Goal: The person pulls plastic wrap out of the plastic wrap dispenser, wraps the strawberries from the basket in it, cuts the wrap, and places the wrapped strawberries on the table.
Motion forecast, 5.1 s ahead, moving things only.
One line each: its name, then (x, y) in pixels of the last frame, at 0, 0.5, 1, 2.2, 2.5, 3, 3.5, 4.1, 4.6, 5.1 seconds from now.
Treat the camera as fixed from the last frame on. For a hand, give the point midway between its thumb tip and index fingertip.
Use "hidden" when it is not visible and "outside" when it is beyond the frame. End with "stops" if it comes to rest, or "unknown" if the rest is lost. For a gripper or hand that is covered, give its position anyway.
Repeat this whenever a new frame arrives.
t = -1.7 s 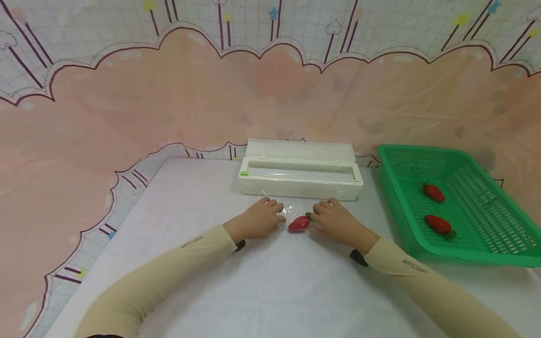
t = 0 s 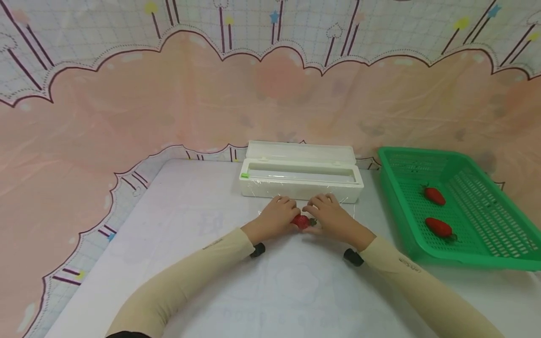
red strawberry: (302, 222) (298, 219) (304, 214) (303, 209) (305, 209) (303, 203) (307, 200) (305, 196) stops
clear plastic wrap sheet: (302, 204) (301, 201) (304, 201) (302, 197) stops
left hand: (291, 220) (292, 218) (293, 212) (292, 207) (295, 207) (293, 204) (293, 197) (294, 194) (291, 193) (289, 193)
right hand: (297, 222) (298, 217) (300, 215) (301, 211) (301, 210) (301, 204) (303, 199) stops

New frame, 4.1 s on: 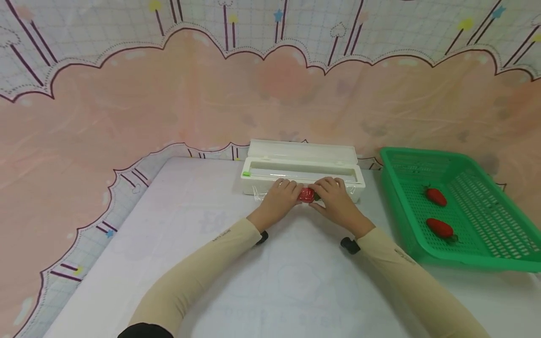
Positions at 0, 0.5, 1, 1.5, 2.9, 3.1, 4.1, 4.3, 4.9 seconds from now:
clear plastic wrap sheet: (306, 193) (306, 192) (303, 193) (303, 195) hidden hidden hidden hidden (295, 195)
left hand: (296, 193) (293, 192) (290, 192) (291, 196) (247, 176) stops
right hand: (304, 197) (304, 195) (301, 196) (301, 200) (251, 177) (244, 178) (244, 174) (246, 173) (257, 176)

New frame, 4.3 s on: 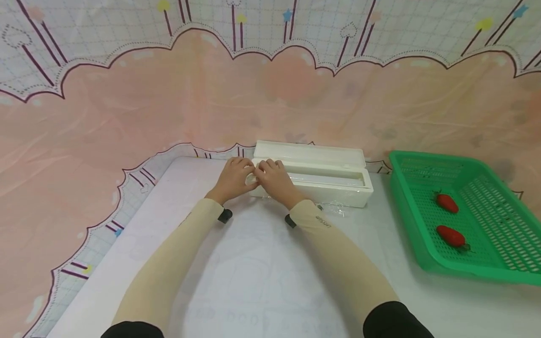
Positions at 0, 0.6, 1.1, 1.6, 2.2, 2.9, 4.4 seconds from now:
green sliding cutter: hidden hidden hidden hidden (325, 184) (348, 185) hidden
right hand: (251, 175) (263, 178) (271, 179) (289, 180) (315, 183) (339, 186) (347, 184)

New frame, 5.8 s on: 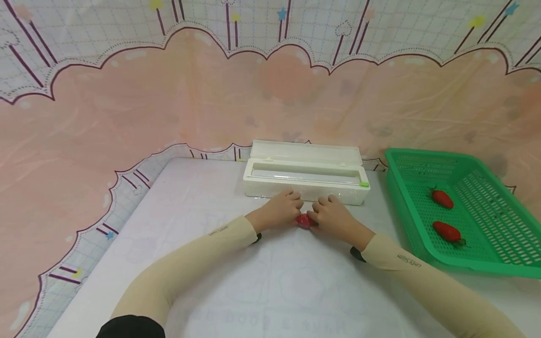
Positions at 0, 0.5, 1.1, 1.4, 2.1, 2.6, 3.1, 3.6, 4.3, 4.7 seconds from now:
red strawberry: (304, 221) (304, 238) (305, 235) (305, 235) (307, 232) (304, 230) (303, 228) (305, 229) (303, 226) (303, 224)
clear plastic wrap sheet: (304, 215) (304, 231) (304, 226) (304, 230) (306, 230) (304, 228) stops
left hand: (293, 219) (290, 235) (291, 234) (291, 232) (294, 232) (294, 231) (294, 230) (294, 230) (292, 228) (287, 228)
right hand: (305, 222) (305, 239) (302, 234) (303, 235) (303, 231) (301, 228) (300, 228) (302, 229) (302, 226) (319, 236)

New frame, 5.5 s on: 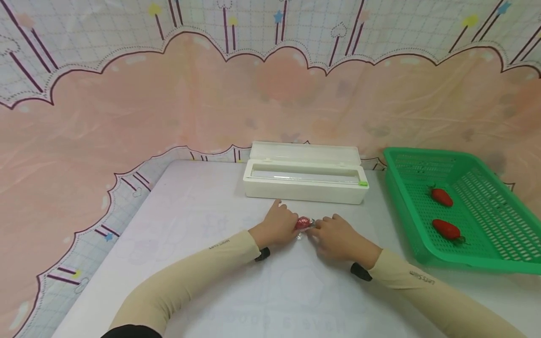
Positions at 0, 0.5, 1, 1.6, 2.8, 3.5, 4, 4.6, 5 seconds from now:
red strawberry: (303, 223) (308, 221) (314, 212) (303, 210) (303, 214) (303, 216) (296, 212) (269, 202) (240, 202)
clear plastic wrap sheet: (304, 225) (308, 222) (312, 215) (303, 212) (303, 214) (303, 216) (296, 212) (269, 202) (240, 202)
left hand: (290, 228) (295, 222) (285, 220) (291, 216) (288, 213) (292, 219) (279, 210) (256, 208) (226, 207)
right hand: (307, 238) (308, 223) (316, 215) (300, 213) (299, 216) (304, 215) (295, 214) (272, 201) (244, 203)

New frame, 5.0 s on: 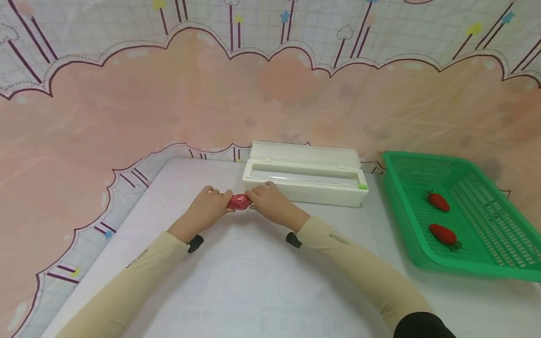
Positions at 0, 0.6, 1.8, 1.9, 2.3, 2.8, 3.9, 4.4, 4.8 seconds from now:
red strawberry: (239, 202) (211, 199) (206, 200) stops
clear plastic wrap sheet: (239, 202) (211, 199) (206, 200) stops
left hand: (225, 206) (199, 200) (198, 201) (198, 200) (205, 192) (225, 177) (268, 184) stops
right hand: (243, 203) (217, 199) (210, 198) (210, 198) (211, 193) (242, 175) (334, 190) stops

